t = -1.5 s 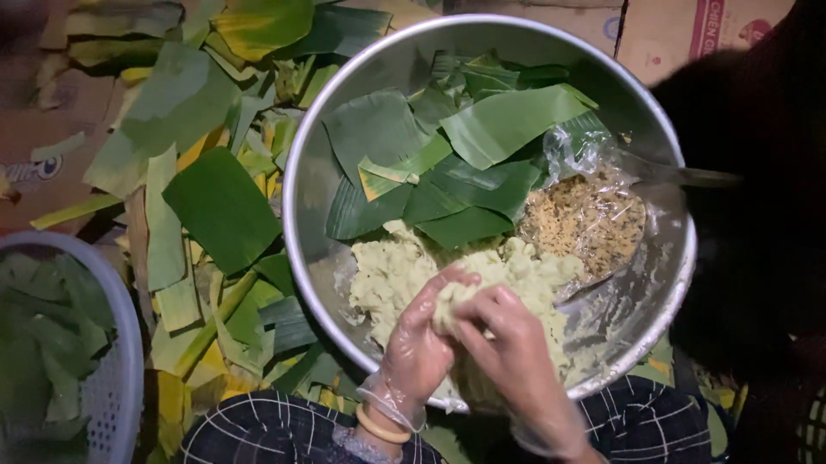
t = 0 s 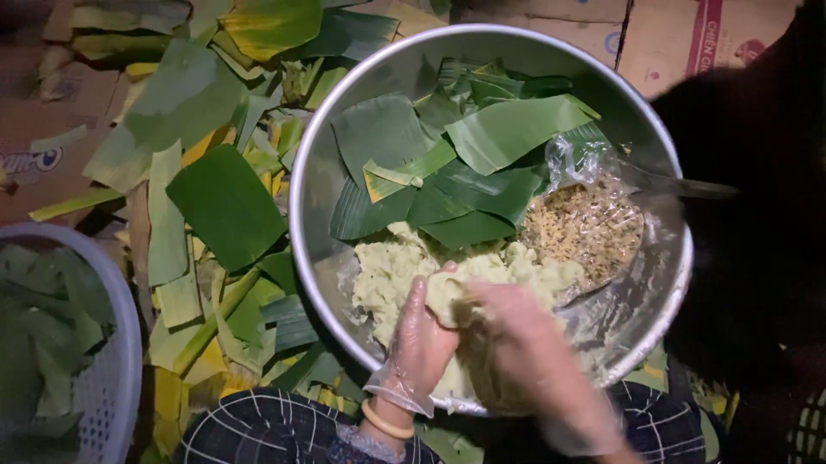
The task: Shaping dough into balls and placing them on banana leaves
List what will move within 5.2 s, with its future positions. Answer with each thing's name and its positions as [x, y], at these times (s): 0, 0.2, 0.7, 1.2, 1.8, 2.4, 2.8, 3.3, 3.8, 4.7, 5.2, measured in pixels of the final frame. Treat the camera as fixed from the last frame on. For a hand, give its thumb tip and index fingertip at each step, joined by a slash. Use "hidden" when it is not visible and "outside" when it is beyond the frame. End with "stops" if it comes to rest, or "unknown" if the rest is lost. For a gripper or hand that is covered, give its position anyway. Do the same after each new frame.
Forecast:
pale green dough ball: [448, 299] [440, 306] [456, 332] [419, 341] [438, 340] [489, 347] [495, 348] [519, 343] [428, 319] [450, 332] hidden
dark ribbed banana leaf piece: [365, 213] [365, 213] [365, 213] [365, 213] [365, 213] [365, 213] [390, 180] [431, 311] [418, 343] [466, 319] [447, 316]
left hand: [421, 279]/[457, 265] [416, 289]/[445, 275] [420, 313]/[424, 269] [412, 310]/[437, 268] [439, 300]/[427, 289] [433, 295]/[430, 243] [381, 201]/[373, 215] [400, 293]/[374, 285] [416, 291]/[413, 261] [417, 293]/[428, 278] [450, 306]/[443, 293]
right hand: [488, 327]/[470, 288] [465, 337]/[450, 294] [462, 329]/[459, 297] [405, 354]/[405, 282] [440, 365]/[434, 349] [483, 338]/[476, 311] [510, 321]/[485, 312] [523, 335]/[530, 301] [433, 312]/[439, 266] [480, 362]/[521, 292] [459, 352]/[444, 299]

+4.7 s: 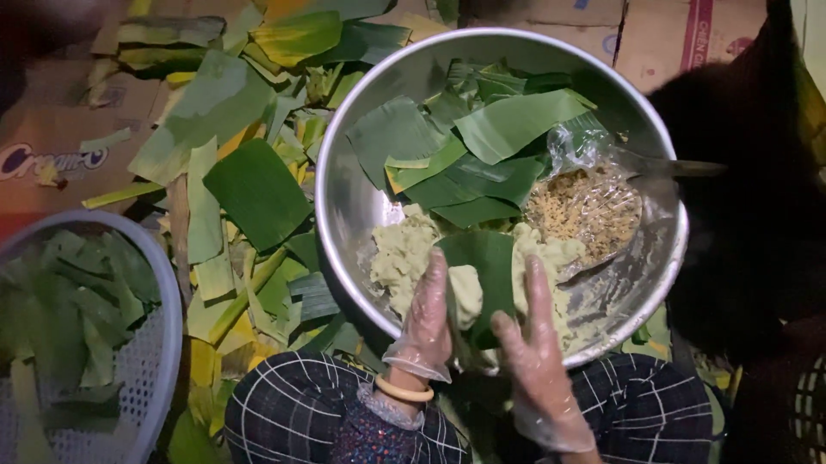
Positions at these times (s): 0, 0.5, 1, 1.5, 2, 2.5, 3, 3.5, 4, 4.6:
dark ribbed banana leaf piece: [478, 284] [460, 282] [444, 285] [427, 301] [63, 295] hidden hidden hidden hidden hidden
gray-green square banana leaf piece: [392, 134] [392, 134] [392, 134] [392, 134] [392, 134] [401, 133] [423, 116] [470, 230] stops
pale green dough ball: hidden hidden hidden hidden hidden hidden [482, 348] [504, 338] [478, 285] [461, 292]
left hand: [434, 253]/[442, 253] [463, 276]/[456, 269] [417, 333]/[440, 285] [404, 263]/[433, 277] [56, 304]/[63, 311] [343, 137]/[355, 118] [394, 169]/[396, 169] [450, 272]/[467, 263] [474, 263]/[480, 241] [475, 280]/[471, 256]
right hand: [491, 315]/[528, 259] [472, 300]/[458, 264] [466, 314]/[461, 281] [436, 327]/[439, 306] [440, 316]/[463, 314] [462, 332]/[468, 297] [450, 345]/[468, 359] [495, 337]/[475, 334] [492, 284]/[498, 237] [520, 298]/[518, 272]

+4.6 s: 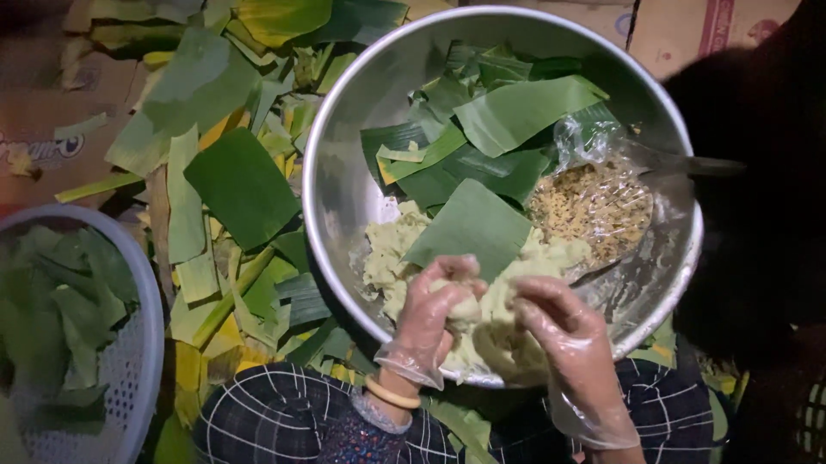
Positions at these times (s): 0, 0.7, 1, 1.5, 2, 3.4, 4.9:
pale green dough ball: [458, 302] [446, 302] [462, 328] [476, 318] [480, 320] [471, 303] [439, 277]
left hand: [473, 289]/[469, 263] [455, 275]/[464, 256] [445, 274]/[497, 268] [458, 276]/[513, 281] [495, 287]/[502, 290] [470, 272]/[488, 254] [473, 289]/[471, 271]
right hand: [521, 312]/[519, 282] [474, 366]/[468, 345] [456, 303]/[453, 302] [470, 314]/[463, 281] [578, 232]/[572, 216] [478, 307]/[473, 295] [502, 349]/[517, 286]

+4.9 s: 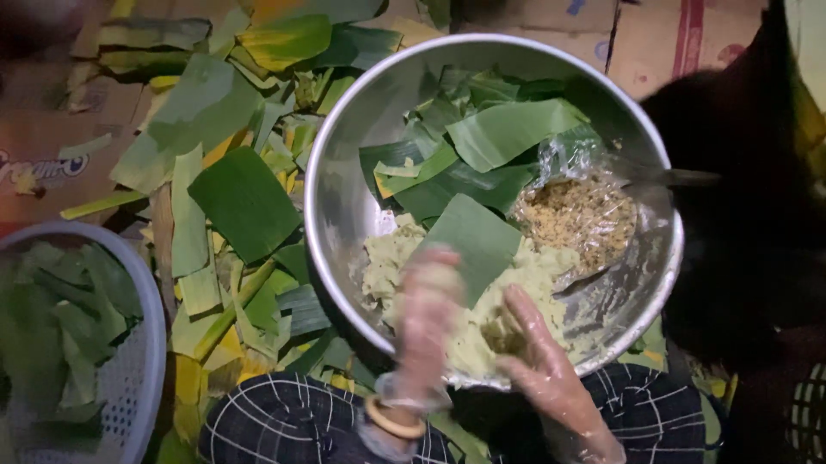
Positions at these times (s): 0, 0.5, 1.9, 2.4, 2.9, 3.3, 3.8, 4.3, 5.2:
gray-green square banana leaf piece: [470, 245] [474, 238] [458, 307] [470, 307] [447, 303] [439, 311] [445, 326] [240, 326] hidden
pale green dough ball: [435, 281] [532, 318] [455, 303] [453, 311] hidden hidden hidden hidden hidden
left hand: [468, 292]/[466, 275] [460, 279]/[455, 273] [415, 257]/[433, 244] [440, 270]/[429, 269] [458, 292]/[453, 269] [434, 277]/[444, 263] [440, 274]/[452, 274] [169, 272]/[220, 262] [386, 261]/[386, 247]
right hand: [497, 352]/[511, 292] [564, 301]/[533, 283] [460, 315]/[457, 270] [463, 337]/[504, 276] [471, 331]/[457, 291] [444, 327]/[442, 293] [443, 340]/[450, 308] [466, 349]/[473, 323] [409, 320]/[418, 318]

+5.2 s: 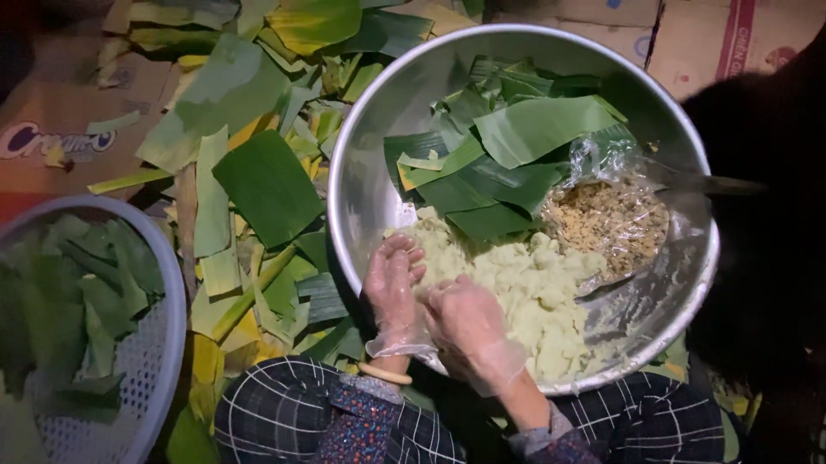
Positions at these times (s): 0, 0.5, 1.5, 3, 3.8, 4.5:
pale green dough ball: hidden [482, 359] [460, 311] [468, 311] [469, 308] [436, 291]
left hand: [403, 253]/[403, 238] [404, 252]/[407, 238] [438, 265]/[469, 257] [460, 271]/[477, 257] [482, 289]/[485, 278] [451, 269]/[446, 268]
right hand: [422, 313]/[431, 312] [469, 368]/[468, 368] [468, 336]/[469, 272] [478, 332]/[478, 282] [483, 316]/[476, 297] [524, 337]/[525, 311]

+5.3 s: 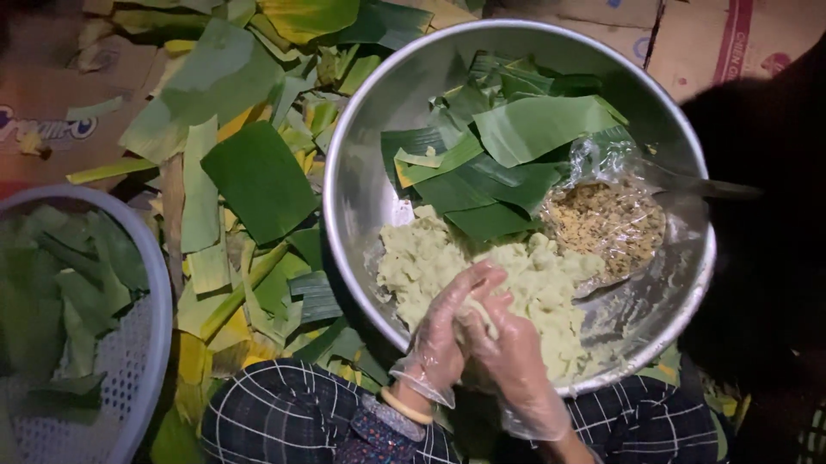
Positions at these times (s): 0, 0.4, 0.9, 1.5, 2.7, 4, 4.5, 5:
pale green dough ball: [479, 313] [489, 320] [496, 325] [540, 338] [528, 336] [483, 306] [480, 302] [485, 295]
left hand: [467, 279]/[498, 268] [505, 311]/[513, 279] [487, 291]/[519, 273] [540, 313]/[563, 283] [538, 307]/[551, 294] [503, 289]/[508, 284] [490, 279]/[504, 280] [448, 262]/[497, 254]
right hand: [462, 319]/[465, 308] [500, 332]/[498, 305] [487, 341]/[494, 298] [552, 357]/[558, 297] [515, 347]/[504, 324] [566, 227]/[558, 203] [567, 215]/[568, 204] [489, 315]/[486, 291]

